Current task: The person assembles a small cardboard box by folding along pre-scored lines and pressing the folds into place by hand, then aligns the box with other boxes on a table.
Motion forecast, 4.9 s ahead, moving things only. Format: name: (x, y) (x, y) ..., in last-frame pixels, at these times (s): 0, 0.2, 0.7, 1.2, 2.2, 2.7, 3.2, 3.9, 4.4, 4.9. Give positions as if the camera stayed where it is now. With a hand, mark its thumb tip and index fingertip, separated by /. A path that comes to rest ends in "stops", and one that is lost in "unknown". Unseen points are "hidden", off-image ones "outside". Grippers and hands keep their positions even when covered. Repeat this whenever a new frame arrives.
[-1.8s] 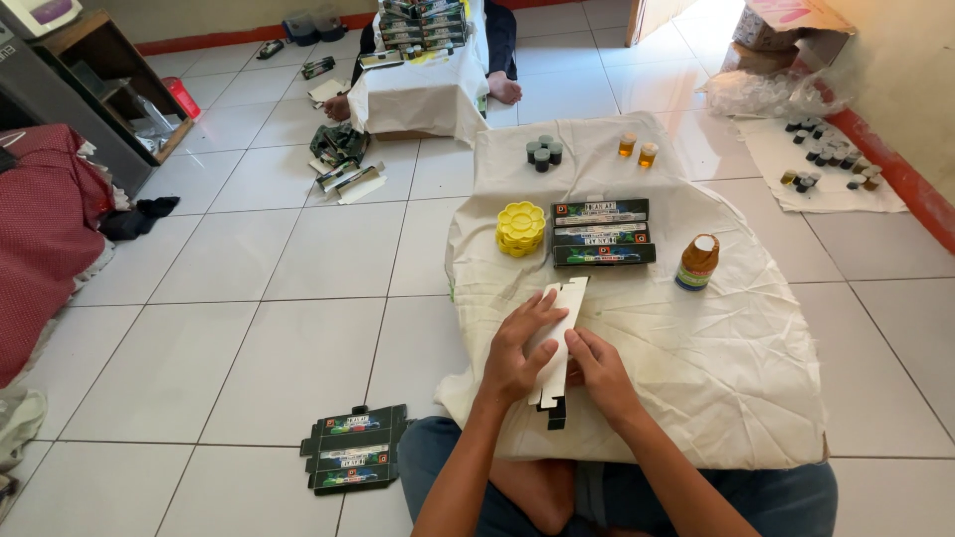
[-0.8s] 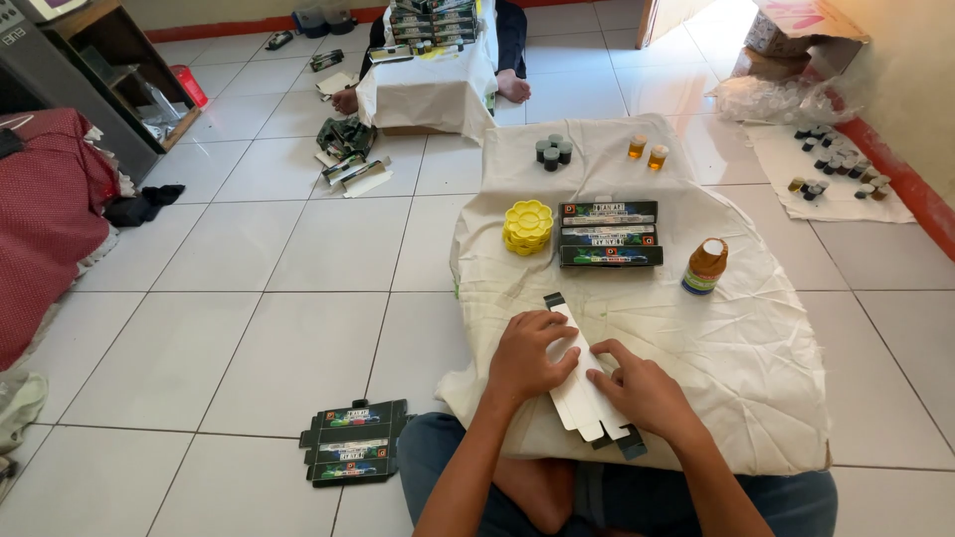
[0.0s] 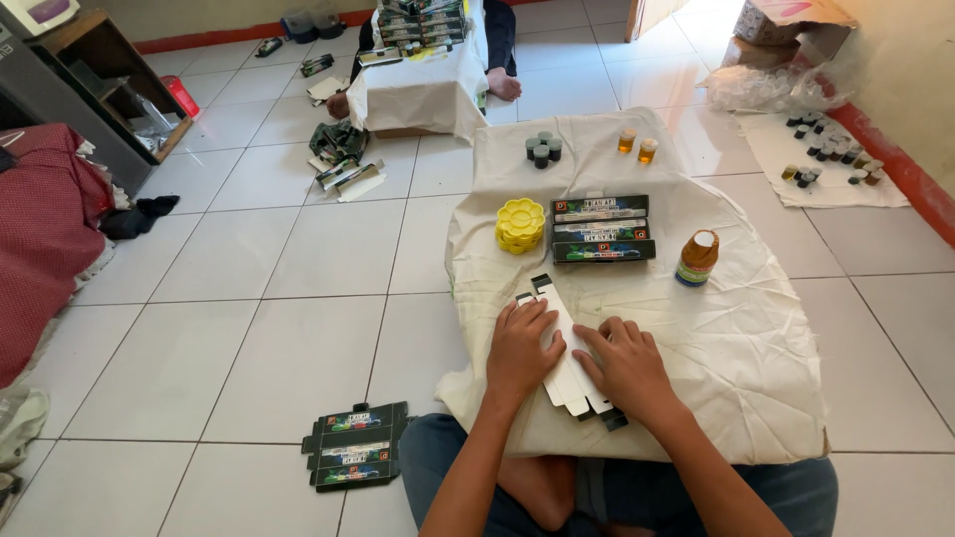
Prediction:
flat cardboard box blank, white inside and dark printed outside: (567, 349) (567, 348) (569, 347) (565, 341) (559, 330) stops
right hand: (580, 354)/(575, 332) (578, 350)/(576, 321) (571, 323)/(559, 301) (574, 340)/(568, 319) (578, 340)/(570, 321) (581, 340)/(577, 326) (588, 340)/(585, 335) (591, 348)/(589, 344) (604, 361)/(595, 354) (605, 352)/(599, 353)

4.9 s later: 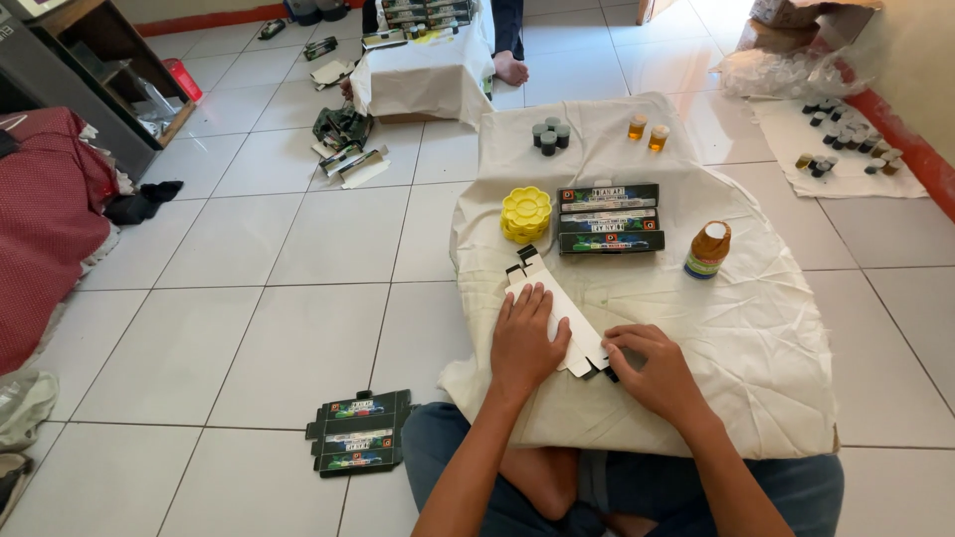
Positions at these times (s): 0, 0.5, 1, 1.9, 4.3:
right hand: (608, 345)/(603, 346) (585, 328)/(576, 308) (577, 320)/(568, 302) (589, 360)/(597, 341) unknown

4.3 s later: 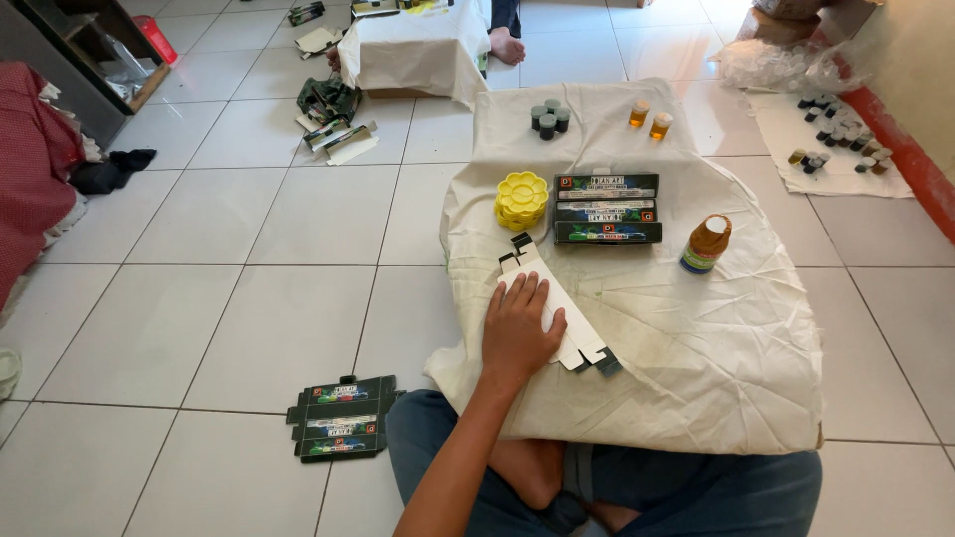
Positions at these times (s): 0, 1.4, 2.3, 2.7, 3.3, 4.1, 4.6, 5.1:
flat cardboard box blank, white inside and dark printed outside: (555, 306) (552, 305) (553, 303) (553, 304) (549, 298) (556, 306) (589, 296) (591, 312)
left hand: (563, 310)/(547, 283) (561, 311)/(547, 282) (557, 307)/(546, 281) (554, 306)/(548, 280) (522, 327)/(557, 308) (559, 318)/(576, 308) (602, 320)/(618, 308) (555, 336)/(577, 327)

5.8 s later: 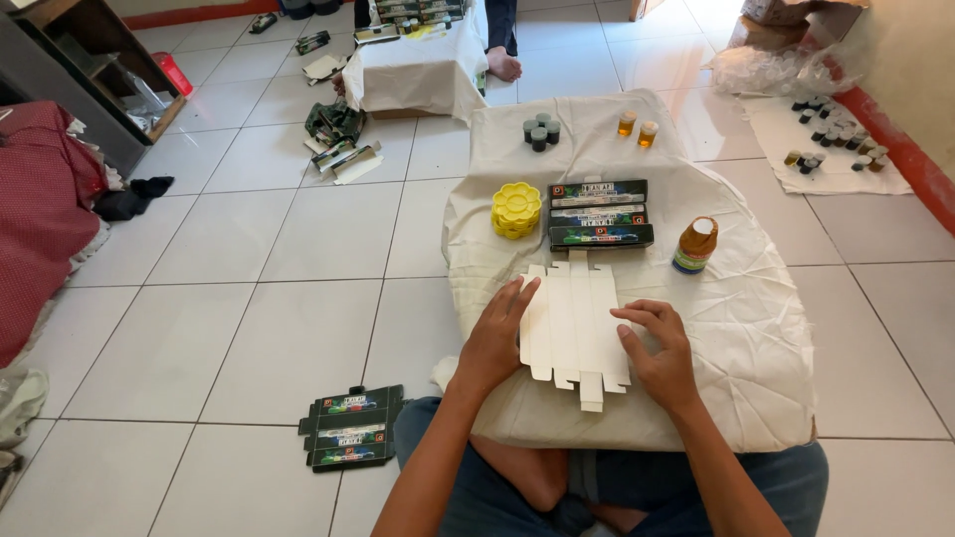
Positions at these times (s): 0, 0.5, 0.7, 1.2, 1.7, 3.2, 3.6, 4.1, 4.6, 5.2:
left hand: (531, 336)/(539, 278) (532, 334)/(530, 278) (539, 344)/(533, 276) (518, 317)/(522, 268) (531, 316)/(532, 260) (583, 309)/(567, 285) (601, 328)/(568, 302) (613, 365)/(568, 322) (611, 389)/(568, 338) (608, 413)/(569, 359)
right hand: (621, 324)/(612, 307) (571, 323)/(564, 304) (568, 325)/(560, 308) (568, 330)/(559, 311) (568, 330)/(560, 313) (580, 321)/(572, 294) (577, 321)/(573, 292) stops

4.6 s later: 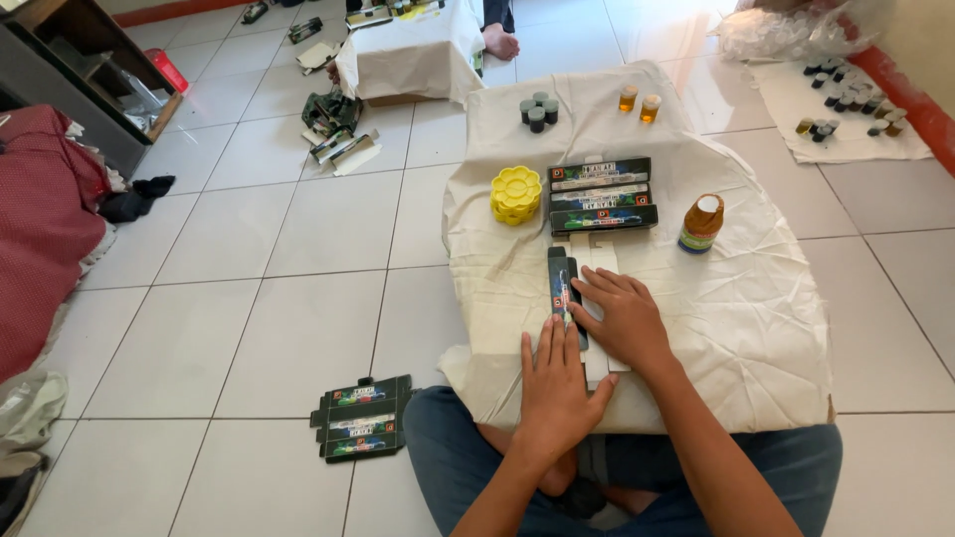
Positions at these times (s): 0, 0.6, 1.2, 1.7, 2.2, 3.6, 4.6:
left hand: (614, 376)/(569, 325) (611, 400)/(571, 347) (593, 372)/(560, 321) (594, 302)/(562, 265) (601, 322)/(566, 284) (600, 371)/(561, 320) (542, 343)/(527, 283)

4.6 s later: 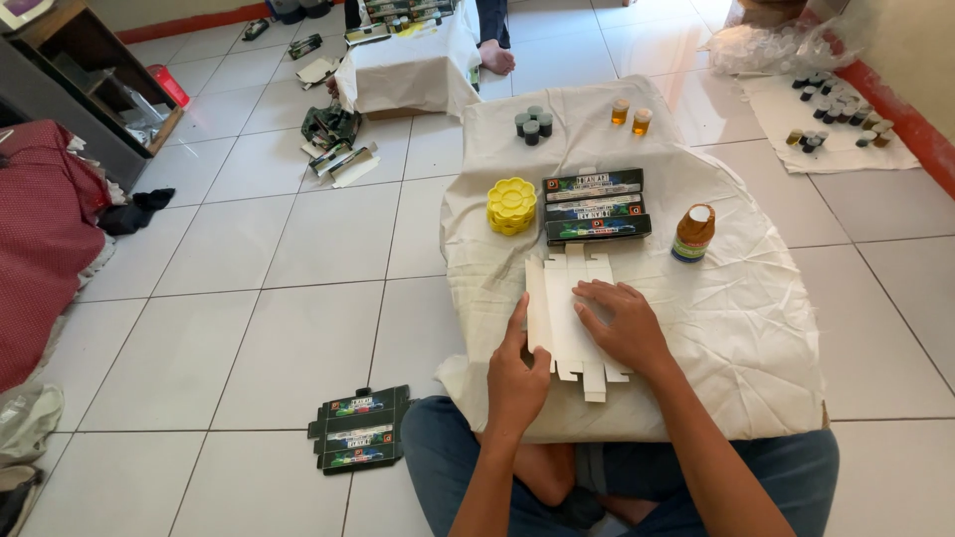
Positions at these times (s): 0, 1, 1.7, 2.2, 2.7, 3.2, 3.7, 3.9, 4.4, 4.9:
left hand: (540, 353)/(524, 293) (587, 336)/(552, 296) (566, 334)/(549, 303) (561, 338)/(551, 303) (558, 319)/(558, 279) (565, 321)/(562, 281) (576, 345)/(566, 302) (578, 347)/(565, 304) (604, 365)/(568, 318) (609, 388)/(567, 331)

